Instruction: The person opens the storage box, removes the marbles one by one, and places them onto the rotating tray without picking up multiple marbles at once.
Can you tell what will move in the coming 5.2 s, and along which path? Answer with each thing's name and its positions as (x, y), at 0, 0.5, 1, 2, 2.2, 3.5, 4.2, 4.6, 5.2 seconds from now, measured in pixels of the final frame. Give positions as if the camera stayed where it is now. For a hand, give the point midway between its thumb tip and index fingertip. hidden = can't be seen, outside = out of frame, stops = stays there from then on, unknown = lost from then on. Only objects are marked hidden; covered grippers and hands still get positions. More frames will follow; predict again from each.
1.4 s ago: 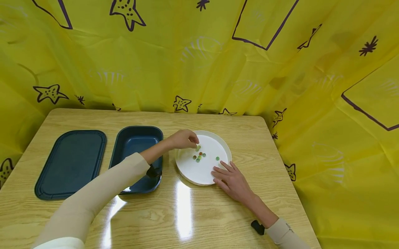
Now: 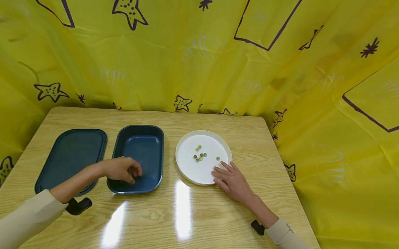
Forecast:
dark blue glass marble: hidden hidden hidden hidden hidden (161, 153) (184, 145) (193, 147) (198, 149)
left hand: (139, 182) (129, 189) (127, 183) (131, 188) (136, 190) (164, 154) (187, 146) (195, 148) (200, 150)

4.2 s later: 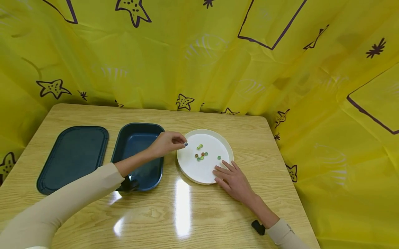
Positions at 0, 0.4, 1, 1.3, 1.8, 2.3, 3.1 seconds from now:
dark blue glass marble: (186, 144) (195, 146) (200, 148) (200, 150) (200, 151) (200, 155) (199, 156)
left hand: (189, 145) (197, 147) (202, 149) (201, 151) stops

